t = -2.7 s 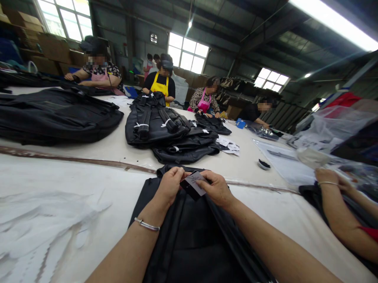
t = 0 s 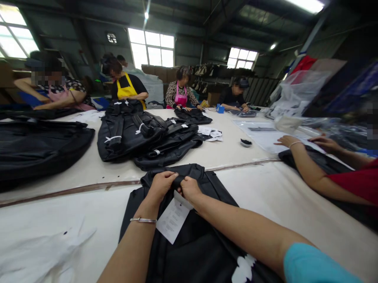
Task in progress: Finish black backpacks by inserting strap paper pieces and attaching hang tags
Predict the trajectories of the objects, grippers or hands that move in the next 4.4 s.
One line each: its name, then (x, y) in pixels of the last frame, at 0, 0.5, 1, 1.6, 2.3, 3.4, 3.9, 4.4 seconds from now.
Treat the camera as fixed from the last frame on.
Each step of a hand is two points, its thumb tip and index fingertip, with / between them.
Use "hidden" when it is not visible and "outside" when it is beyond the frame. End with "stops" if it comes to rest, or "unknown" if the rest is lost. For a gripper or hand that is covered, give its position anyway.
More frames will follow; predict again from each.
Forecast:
bunch of paper hang tags: (174, 218) (178, 213) (181, 207) (184, 183) (177, 178) (168, 167) (159, 158) (179, 141)

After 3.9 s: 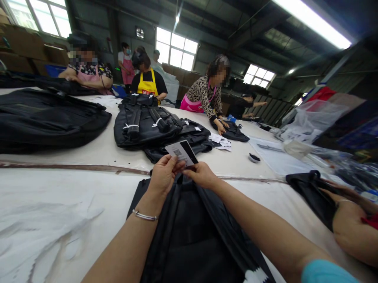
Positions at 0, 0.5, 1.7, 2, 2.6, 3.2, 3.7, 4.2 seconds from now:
black backpack: (190, 234) (190, 228) outside outside outside outside outside outside
bunch of paper hang tags: (181, 153) (198, 142) (195, 162) stops
left hand: (177, 156)/(175, 155) (190, 177)/(192, 181) (178, 279)/(184, 242) unknown
right hand: (186, 170)/(186, 169) (197, 147)/(200, 147) outside/(281, 250) outside outside outside outside outside

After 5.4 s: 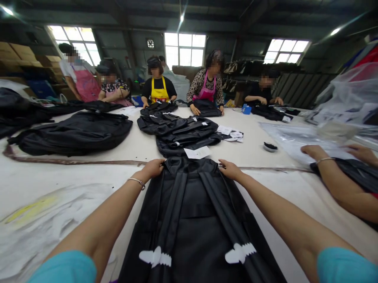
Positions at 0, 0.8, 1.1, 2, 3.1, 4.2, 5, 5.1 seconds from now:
black backpack: (194, 224) (192, 222) (193, 223) (193, 218) (191, 213) stops
right hand: (222, 168)/(219, 159) (219, 163)/(218, 163) (218, 164)/(217, 166) (218, 164)/(217, 164) (216, 163)/(215, 164) stops

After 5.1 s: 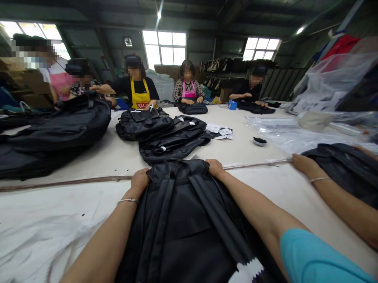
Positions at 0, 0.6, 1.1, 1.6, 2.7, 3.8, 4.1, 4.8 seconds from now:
black backpack: (183, 228) (186, 228) (186, 233) (195, 253) outside outside outside outside
left hand: (149, 173)/(150, 175) (149, 172)/(151, 170) (148, 173)/(149, 173) (157, 205)/(156, 187) outside outside outside outside
right hand: (207, 165)/(205, 166) (207, 165)/(204, 161) (207, 164)/(206, 164) (227, 204)/(219, 181) outside outside outside outside

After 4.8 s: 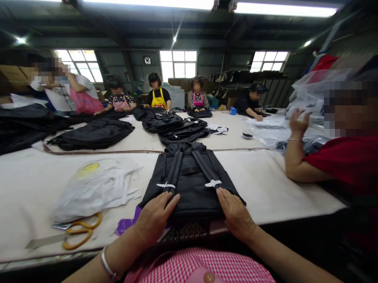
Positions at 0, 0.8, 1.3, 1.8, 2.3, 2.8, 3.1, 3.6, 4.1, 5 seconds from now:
black backpack: (190, 181) (185, 149) (205, 157) (201, 171) (200, 175) (198, 179) (197, 182) (196, 185) (194, 178) (194, 181)
left hand: (162, 213)/(178, 198) (174, 118)/(182, 119) (246, 178)/(244, 187) (249, 211)/(248, 212) (166, 183)/(160, 181) (166, 194)/(166, 195) (162, 194)/(156, 188) (179, 224)/(190, 209) (172, 205)/(176, 208) (171, 149)/(172, 149)
right hand: (230, 211)/(216, 192) (197, 179)/(194, 172) unknown

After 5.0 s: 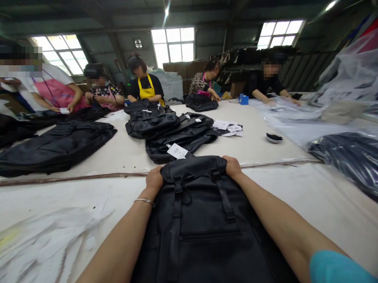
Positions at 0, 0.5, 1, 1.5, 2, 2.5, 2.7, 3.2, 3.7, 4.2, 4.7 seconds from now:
black backpack: (201, 228) (201, 230) (201, 232) (199, 239) (207, 238) (204, 237) (204, 234) (203, 233) (199, 243) (206, 249) (207, 261)
left hand: (161, 171)/(164, 170) (160, 172)/(162, 167) (172, 181)/(175, 174) (172, 183)/(176, 176) (204, 193)/(205, 185) (183, 194)/(198, 187) (192, 191)/(195, 191) (188, 173)/(189, 172) (214, 220)/(214, 216) (211, 192)/(209, 190) (207, 188)/(207, 187)
right hand: (222, 163)/(219, 162) (225, 166)/(219, 161) (186, 181)/(185, 175) (202, 209)/(197, 208) (185, 261)/(192, 255) outside outside outside outside unknown

